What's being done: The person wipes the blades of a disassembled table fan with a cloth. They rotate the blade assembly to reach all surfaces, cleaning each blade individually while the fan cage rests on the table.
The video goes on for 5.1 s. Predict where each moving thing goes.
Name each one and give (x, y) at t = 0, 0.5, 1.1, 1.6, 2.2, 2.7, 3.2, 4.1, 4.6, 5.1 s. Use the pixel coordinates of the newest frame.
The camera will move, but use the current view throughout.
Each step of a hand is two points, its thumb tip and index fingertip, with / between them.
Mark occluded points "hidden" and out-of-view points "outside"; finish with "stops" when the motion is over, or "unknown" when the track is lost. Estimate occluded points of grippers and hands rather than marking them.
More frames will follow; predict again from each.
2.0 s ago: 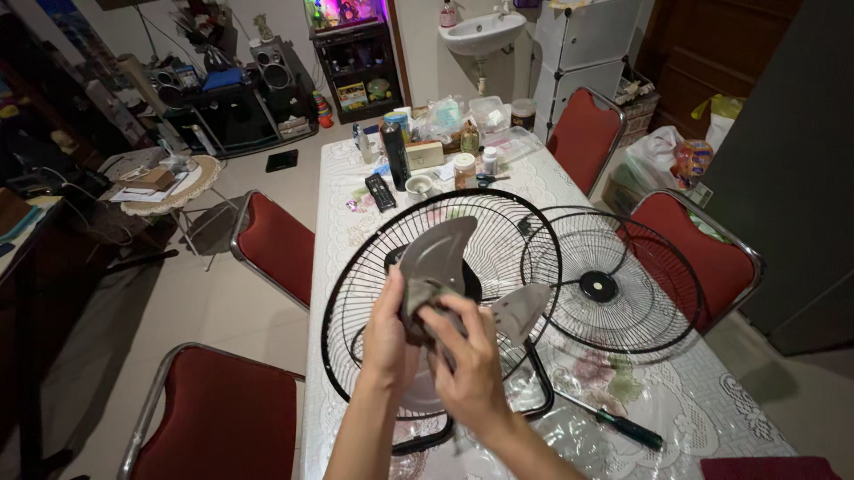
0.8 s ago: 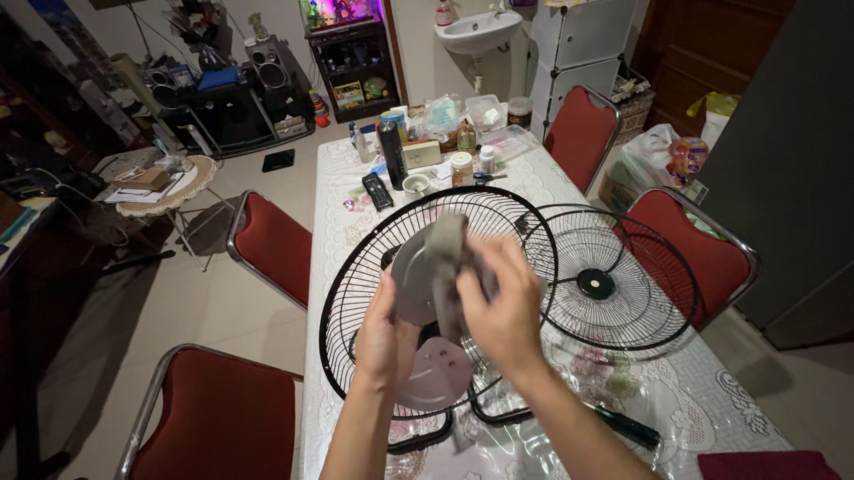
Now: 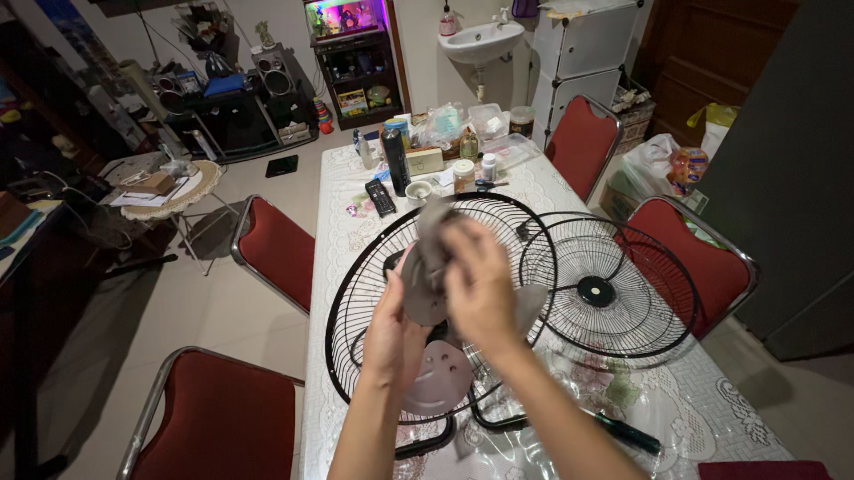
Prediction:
gray three-blade fan propeller: (448, 323) (455, 318) (455, 332) (460, 331) (464, 330) (467, 328) stops
gray cleaning cloth: (438, 237) (478, 279) (451, 247) (458, 240) (459, 246) (469, 230) (471, 230) (484, 224) stops
left hand: (389, 275)/(421, 252) (430, 299)/(425, 277) (450, 284)/(454, 270) (453, 283)/(456, 267) (454, 285)/(456, 271) (452, 283)/(455, 269) (456, 284)/(459, 269) (452, 285)/(453, 268) stops
right hand: (455, 264)/(443, 233) (502, 303)/(485, 267) (479, 262)/(449, 226) (483, 253)/(449, 233) (476, 249)/(451, 245) (485, 245)/(466, 226) (490, 248)/(463, 229) (504, 237)/(480, 205) (515, 245)/(497, 211) (503, 247)/(482, 217)

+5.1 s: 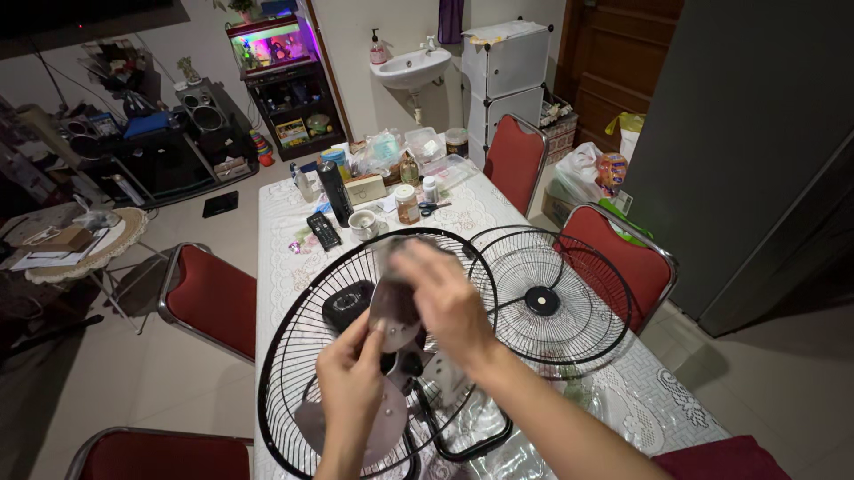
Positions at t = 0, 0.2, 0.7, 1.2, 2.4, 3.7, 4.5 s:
gray three-blade fan propeller: (403, 361) (401, 361) (399, 362) (398, 361) (391, 366) (387, 382) (389, 376)
gray cleaning cloth: (400, 257) (401, 259) (409, 253) (405, 253) (364, 319) (357, 312) (378, 281)
left hand: (381, 331)/(378, 310) (378, 327)/(375, 305) (375, 330)/(372, 308) (372, 334)/(370, 313) (360, 350)/(354, 309) (358, 360)/(350, 317) (345, 402)/(325, 365)
right hand: (425, 281)/(399, 255) (410, 291)/(394, 262) (417, 288)/(404, 257) (414, 291)/(399, 262) (375, 353)/(343, 334) (377, 328)/(347, 305) (399, 301)/(374, 281)

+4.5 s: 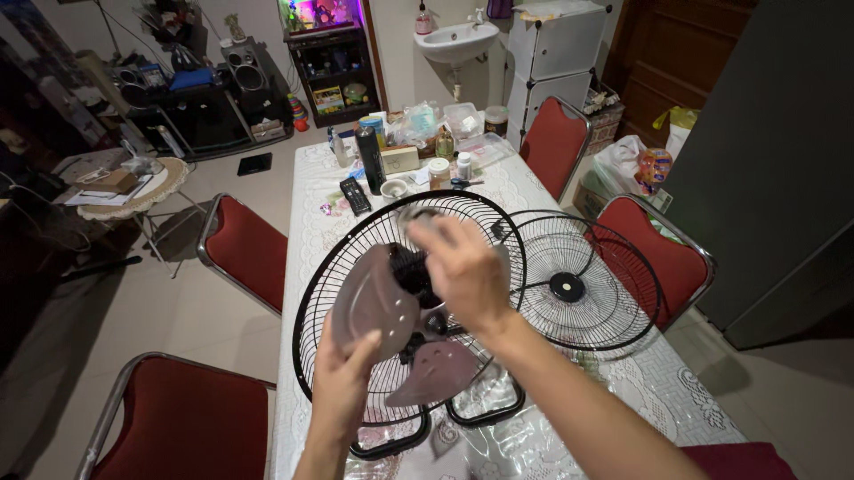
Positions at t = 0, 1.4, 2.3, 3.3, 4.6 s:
gray cleaning cloth: (419, 229) (431, 237) (385, 245) (412, 232) (425, 255)
left hand: (374, 342)/(357, 308) (383, 257)/(418, 250) (406, 272)/(414, 274) (409, 267)/(418, 253) (391, 254)/(419, 252)
right hand: (436, 251)/(415, 228) (452, 256)/(440, 219) (423, 251)/(384, 235) (434, 258)/(407, 226) (435, 287)/(422, 250)

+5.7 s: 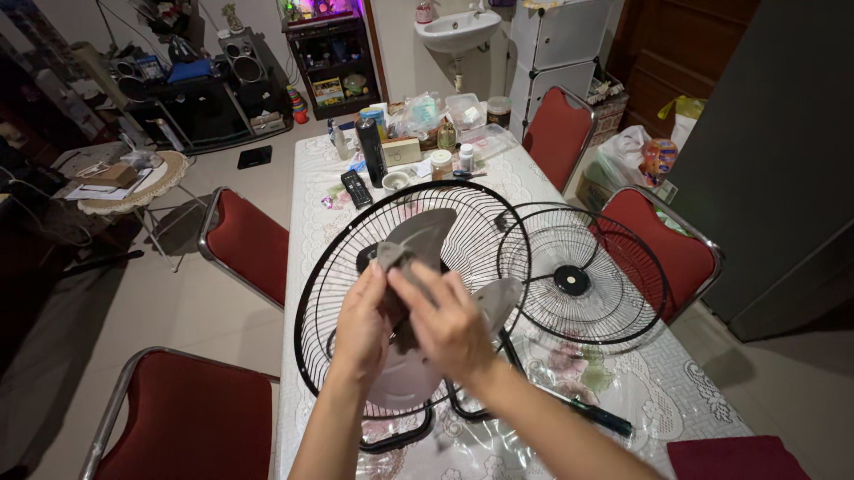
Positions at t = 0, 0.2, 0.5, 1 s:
gray cleaning cloth: (400, 273) (445, 219) (391, 322) (393, 286)
left hand: (374, 262)/(402, 251) (370, 273)/(395, 261) (352, 275)/(377, 274) (346, 320)/(364, 310)
right hand: (416, 299)/(395, 269) (460, 236)/(452, 196) (403, 352)/(379, 324) (418, 326)/(401, 292)

